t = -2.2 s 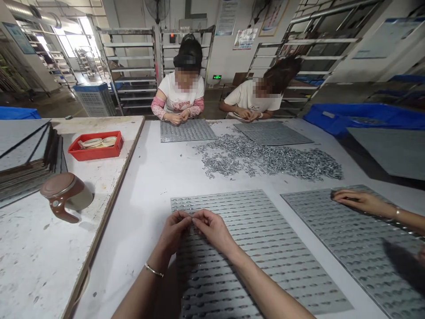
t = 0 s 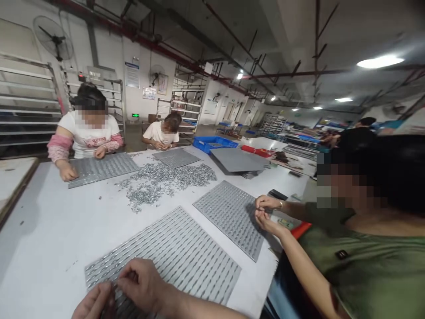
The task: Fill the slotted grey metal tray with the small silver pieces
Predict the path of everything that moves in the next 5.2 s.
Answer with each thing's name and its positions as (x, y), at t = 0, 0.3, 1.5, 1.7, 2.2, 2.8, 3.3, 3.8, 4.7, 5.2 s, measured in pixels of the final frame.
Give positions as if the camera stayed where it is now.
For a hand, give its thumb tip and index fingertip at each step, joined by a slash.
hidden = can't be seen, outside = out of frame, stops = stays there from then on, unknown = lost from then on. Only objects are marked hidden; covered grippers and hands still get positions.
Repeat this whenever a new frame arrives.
left hand: (115, 283)/(113, 295) (112, 284)/(113, 287) (116, 293)/(114, 295) (124, 293)/(120, 302) (103, 287)/(102, 300) (128, 286)/(134, 309) (129, 311)/outside (89, 317)/(85, 317) (125, 316)/outside (101, 313)/outside
right hand: (120, 286)/(118, 285) (127, 294)/(115, 287) (125, 291)/(128, 291) (125, 298)/(130, 300) (137, 303)/(137, 306) (138, 313)/outside (133, 316)/outside (137, 313)/(138, 318) (135, 316)/outside (136, 318)/outside

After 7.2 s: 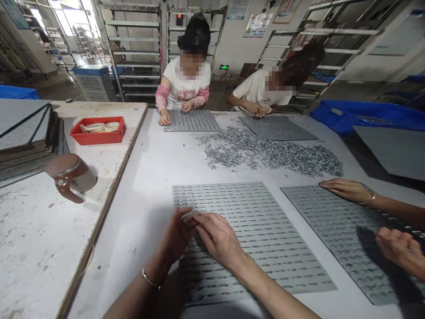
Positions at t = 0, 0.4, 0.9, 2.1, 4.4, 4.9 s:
handful of small silver pieces: hidden hidden hidden hidden (230, 150) (207, 191)
left hand: (179, 208)/(191, 209) (188, 217)/(187, 214) (177, 206)/(175, 210) (195, 219)/(193, 224) unknown
right hand: (200, 226)/(192, 221) (208, 231)/(209, 236) (203, 233)/(203, 238) (205, 236)/(207, 242) (236, 138)/(229, 139) (203, 178)/(202, 183)

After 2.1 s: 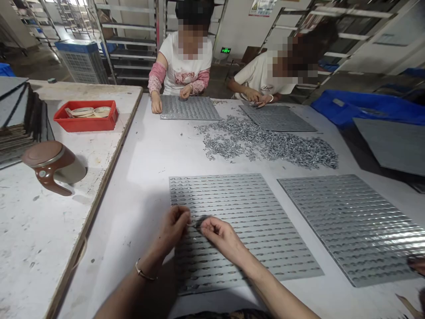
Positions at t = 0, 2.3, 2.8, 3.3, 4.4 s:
handful of small silver pieces: hidden (228, 140) (204, 183) (199, 219) (168, 225)
right hand: (201, 228)/(202, 233) (235, 128)/(228, 128) (201, 169)/(199, 175) (207, 204)/(194, 200) (197, 234)/(208, 247)

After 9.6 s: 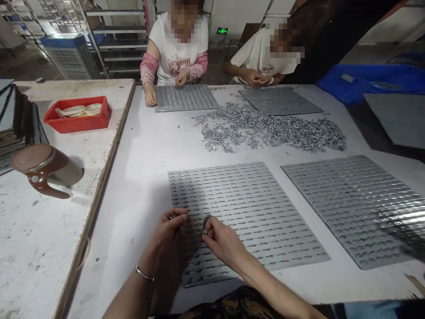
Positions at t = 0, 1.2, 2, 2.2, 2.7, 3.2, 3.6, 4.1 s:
handful of small silver pieces: (175, 222) (179, 227) (191, 236) (192, 237) (184, 229) (182, 231) (181, 229) (180, 227)
left hand: (188, 216)/(186, 214) (185, 210)/(190, 212) (193, 215)/(204, 224) (200, 223)/(196, 235) (188, 215)/(192, 214) (186, 211)/(191, 217) (197, 221)/(206, 218) (186, 212)/(189, 212)
right hand: (205, 235)/(205, 235) (207, 241)/(205, 245) (201, 225)/(199, 231) (205, 227)/(198, 229) (212, 239)/(213, 248) (207, 244)/(207, 245) (202, 234)/(196, 234) (211, 241)/(213, 248)

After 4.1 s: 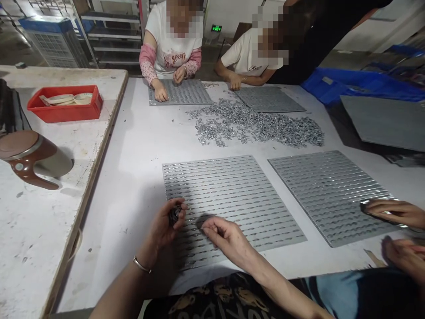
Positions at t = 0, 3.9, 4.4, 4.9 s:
left hand: (180, 201)/(183, 202) (172, 193)/(165, 195) (175, 196)/(173, 202) (186, 205)/(182, 210)
right hand: (204, 228)/(205, 234) (211, 231)/(207, 233) (206, 242)/(206, 250) (206, 245)/(204, 249)

